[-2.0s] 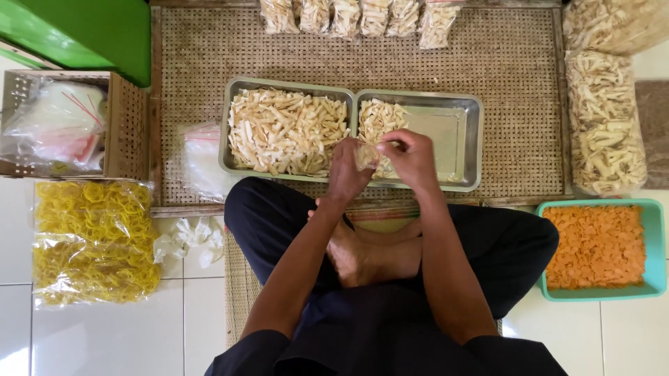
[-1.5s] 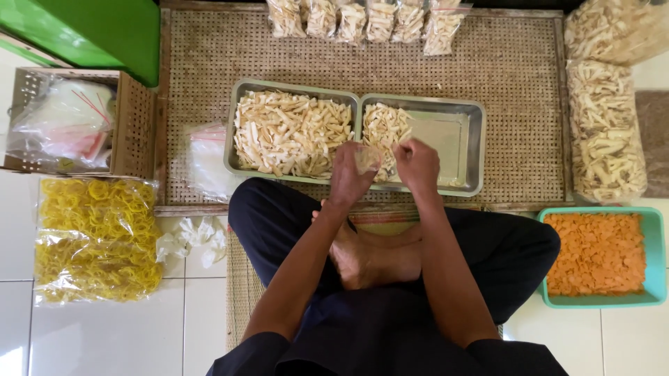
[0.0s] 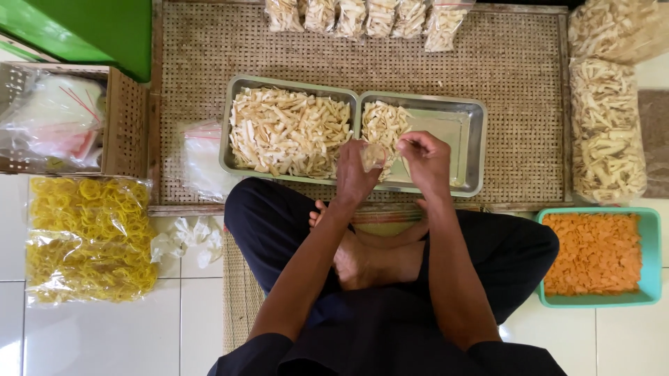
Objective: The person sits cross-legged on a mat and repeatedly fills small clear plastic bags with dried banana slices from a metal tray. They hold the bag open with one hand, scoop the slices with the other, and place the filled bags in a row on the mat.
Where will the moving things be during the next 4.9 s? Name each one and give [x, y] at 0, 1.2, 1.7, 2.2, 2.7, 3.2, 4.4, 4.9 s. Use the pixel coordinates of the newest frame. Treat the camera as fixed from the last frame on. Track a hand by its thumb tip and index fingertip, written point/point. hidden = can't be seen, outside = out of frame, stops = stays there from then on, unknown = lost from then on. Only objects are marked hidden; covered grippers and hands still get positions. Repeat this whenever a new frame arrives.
small clear zip bag of banana slices: [373, 157] [372, 158] [377, 146] [373, 148] [369, 152] [362, 120] [353, 123] [370, 143]
left hand: [379, 164]/[366, 144] [378, 166]/[363, 143] [386, 154]/[371, 134] [381, 153]/[366, 134] [380, 158]/[362, 138] [377, 130]/[359, 104] [372, 129]/[352, 110] [388, 150]/[369, 127]
right hand: [398, 143]/[398, 138] [394, 166]/[394, 159] [394, 125]/[400, 110] [396, 129]/[398, 126] [381, 168]/[382, 174] [401, 124]/[408, 116] [376, 169]/[383, 169] [396, 159]/[397, 155]

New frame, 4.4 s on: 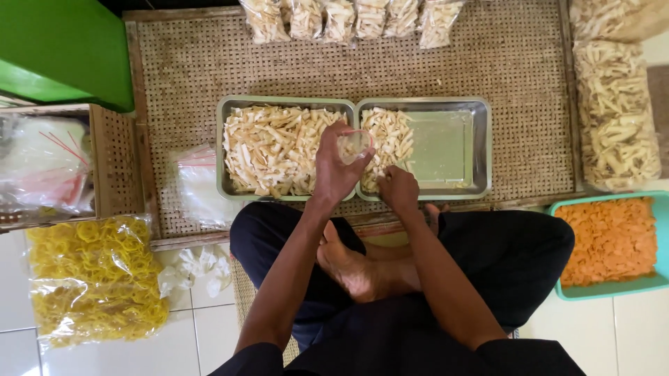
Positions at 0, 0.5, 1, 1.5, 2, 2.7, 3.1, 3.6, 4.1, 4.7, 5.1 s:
small clear zip bag of banana slices: [353, 145] [373, 164] [381, 164] [362, 168] [349, 168] [366, 167] [365, 171] [365, 171] [365, 168] [344, 168] [339, 175]
left hand: [374, 150]/[351, 132] [392, 170]/[371, 147] [398, 173]/[379, 150] [382, 172]/[357, 150] [365, 173]/[344, 155] [385, 174]/[364, 153] [383, 175]/[364, 153] [391, 184]/[351, 144] [387, 174]/[354, 150] [363, 176]/[335, 162] [357, 178]/[334, 160]
right hand: [378, 178]/[386, 177] [399, 168]/[400, 164] [397, 168]/[397, 158] [387, 179]/[396, 175] [381, 175]/[385, 169] [392, 158]/[393, 146] [379, 164]/[383, 151] [378, 163]/[374, 162] [383, 167]/[384, 160] [378, 183]/[393, 180] [376, 179]/[382, 174]

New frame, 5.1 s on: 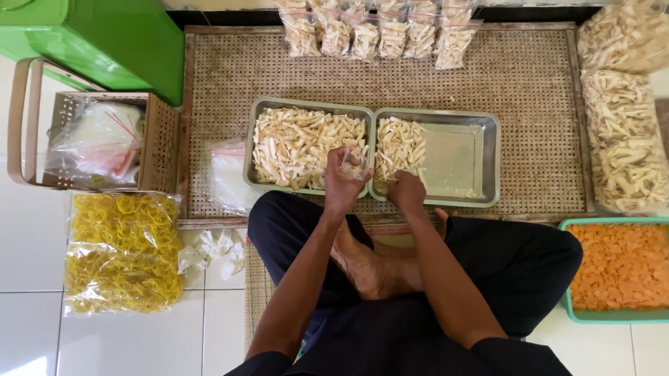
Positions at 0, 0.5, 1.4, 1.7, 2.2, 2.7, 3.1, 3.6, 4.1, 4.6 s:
small clear zip bag of banana slices: [353, 163] [365, 163] [370, 162] [365, 161] [354, 164] [371, 165] [374, 165] [374, 165] [376, 162] [366, 167]
left hand: [370, 166]/[350, 149] [381, 170]/[362, 151] [388, 169]/[370, 147] [382, 165]/[363, 144] [369, 165]/[353, 151] [384, 171]/[369, 154] [391, 172]/[377, 150] [392, 183]/[370, 143] [356, 143]/[373, 146] [349, 157]/[359, 154]
right hand: [389, 182]/[394, 179] [401, 151]/[404, 146] [381, 158]/[372, 148] [399, 162]/[404, 161] [387, 179]/[393, 174] [403, 157]/[409, 151] [383, 163]/[382, 151] [389, 155]/[386, 157] [389, 150]/[385, 147] [401, 168]/[409, 164]

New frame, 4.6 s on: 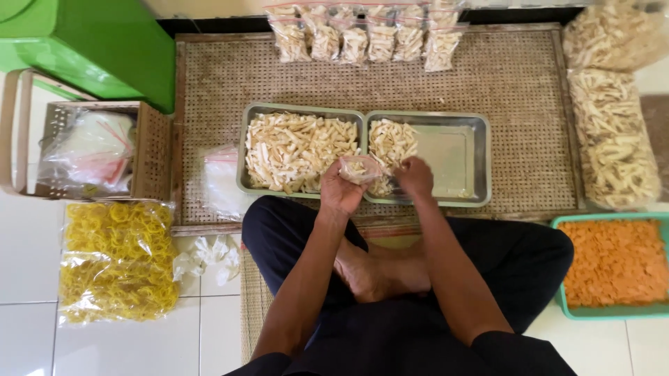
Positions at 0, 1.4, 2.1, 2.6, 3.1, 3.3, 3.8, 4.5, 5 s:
right hand: [395, 169]/[403, 165] [389, 157]/[382, 161] [388, 179]/[399, 172] [388, 177]/[390, 179] [406, 147]/[410, 142] [392, 142]/[397, 133] [381, 149]/[374, 142] [371, 177]/[390, 169] [392, 180]/[399, 168]

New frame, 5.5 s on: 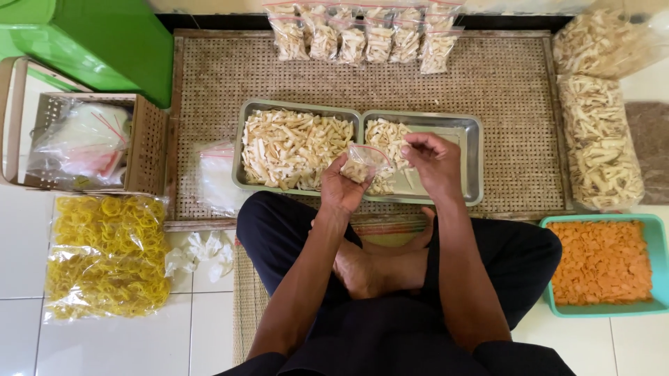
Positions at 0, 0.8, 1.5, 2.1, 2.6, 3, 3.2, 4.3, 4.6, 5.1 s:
small clear zip bag of banana slices: [362, 164] [364, 163] [363, 173] [361, 166] [347, 159] [354, 159] [359, 158] [349, 166] [352, 164] [359, 161]
left hand: [343, 155]/[353, 155] [349, 152]/[359, 153] [357, 153]/[367, 159] [354, 155]/[346, 157] [346, 154]/[333, 150] [341, 151]/[354, 152] [350, 153]/[361, 151] [337, 159]/[346, 156] [340, 160]/[351, 157] [352, 154]/[362, 152]
right hand: [401, 150]/[406, 138] [384, 156]/[373, 138] [371, 153]/[354, 154] [369, 173]/[368, 156] [358, 163]/[367, 142] [358, 172]/[365, 138] [360, 171]/[365, 138] [387, 181]/[388, 179] [394, 154]/[397, 146] [366, 154]/[357, 142]

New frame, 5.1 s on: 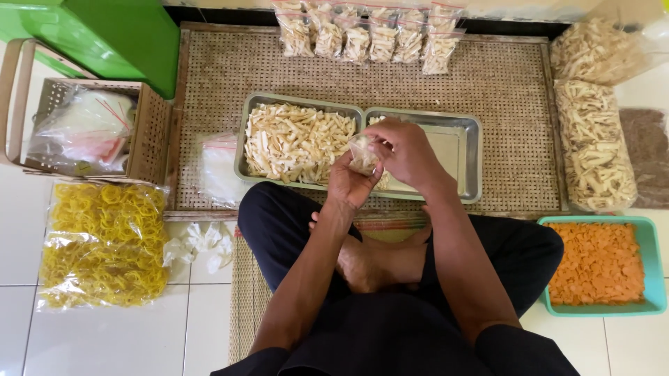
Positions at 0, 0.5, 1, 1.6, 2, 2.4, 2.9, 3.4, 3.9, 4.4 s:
small clear zip bag of banana slices: [364, 154] [370, 169] [384, 177] [356, 153] [355, 141] [356, 143] [359, 148] [374, 143] [366, 138] [367, 140]
left hand: [356, 148]/[366, 146] [362, 158]/[373, 154] [359, 165]/[372, 165] [334, 152]/[348, 150] [333, 136]/[345, 138] [337, 133]/[350, 136] [341, 138]/[351, 140] [354, 135]/[365, 137] [349, 130]/[358, 132] [347, 130]/[357, 133]
right hand: [371, 144]/[363, 132] [384, 165]/[385, 160] [419, 176]/[416, 177] [416, 132]/[418, 137] [378, 171]/[384, 158] [378, 169]/[382, 167] [407, 142]/[406, 138] [392, 135]/[387, 127] [393, 177]/[399, 174] [381, 177]/[384, 176]

